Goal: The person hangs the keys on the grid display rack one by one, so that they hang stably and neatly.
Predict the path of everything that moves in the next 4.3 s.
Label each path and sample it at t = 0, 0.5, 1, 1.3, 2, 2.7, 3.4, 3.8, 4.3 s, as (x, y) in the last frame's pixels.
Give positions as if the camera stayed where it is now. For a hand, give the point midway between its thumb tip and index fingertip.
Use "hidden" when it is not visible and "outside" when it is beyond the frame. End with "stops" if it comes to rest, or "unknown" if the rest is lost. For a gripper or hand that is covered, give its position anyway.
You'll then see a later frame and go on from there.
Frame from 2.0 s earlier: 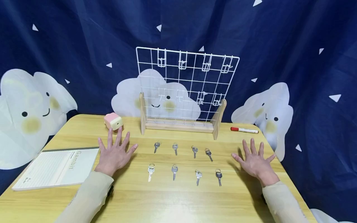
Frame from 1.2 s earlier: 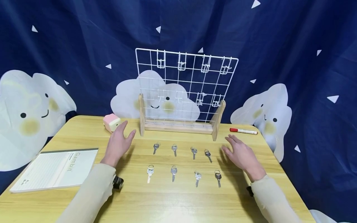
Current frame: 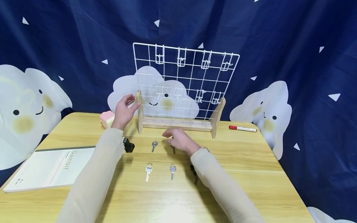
metal key with ring: (154, 146) (154, 146) (154, 145) (156, 141) (159, 133) (161, 125) (161, 106) (159, 95) (158, 82)
right hand: (163, 139) (155, 141) (156, 140) (156, 137) (159, 129) (161, 119) (161, 100) (162, 89) (159, 73)

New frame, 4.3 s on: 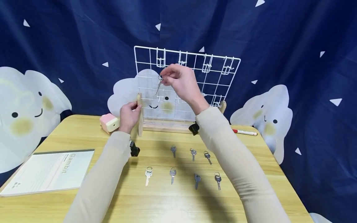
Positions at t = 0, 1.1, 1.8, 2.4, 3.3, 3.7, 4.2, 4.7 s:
metal key with ring: (159, 85) (159, 71) stops
right hand: (160, 76) (161, 62) (174, 108) (176, 134) (173, 146) stops

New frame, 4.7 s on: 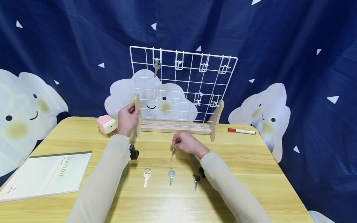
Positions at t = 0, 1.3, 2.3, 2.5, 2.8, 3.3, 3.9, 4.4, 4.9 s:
metal key with ring: (173, 153) (173, 136) (175, 118) (175, 115) (177, 104) (179, 86) (180, 71) stops
right hand: (173, 147) (173, 132) (175, 111) (176, 108) (179, 98) (181, 78) (183, 62) (183, 64) (185, 81)

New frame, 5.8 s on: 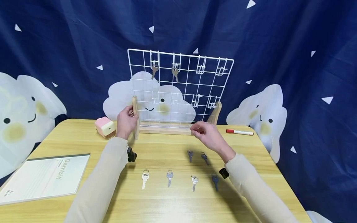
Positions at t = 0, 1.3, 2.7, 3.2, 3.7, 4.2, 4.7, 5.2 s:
metal key with ring: (190, 155) (190, 155) (190, 148) (190, 141) (193, 134) (195, 122) (199, 112) (201, 99)
right hand: (190, 131) (188, 151) (190, 146) (189, 138) (192, 130) (197, 116) (200, 105) (204, 92)

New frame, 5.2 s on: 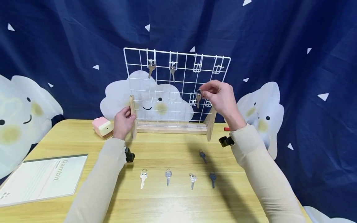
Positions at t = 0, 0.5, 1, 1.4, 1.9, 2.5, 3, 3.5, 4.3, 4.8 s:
metal key with ring: (199, 98) (199, 88) (201, 76) (200, 76) stops
right hand: (201, 90) (203, 79) (205, 67) (204, 67) (204, 76) (204, 100) (202, 116) (203, 131) (202, 146) (200, 153)

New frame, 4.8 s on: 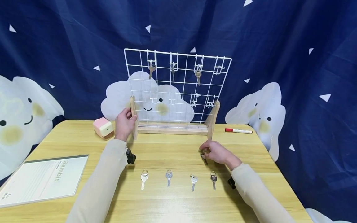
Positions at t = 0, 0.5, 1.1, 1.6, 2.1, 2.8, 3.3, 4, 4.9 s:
metal key with ring: (204, 157) (204, 156) (203, 155) (205, 152) (205, 147) (207, 136) (211, 120) (221, 90) (224, 77)
right hand: (201, 154) (201, 155) (203, 153) (206, 149) (206, 145) (208, 131) (211, 114) (223, 81) (227, 66)

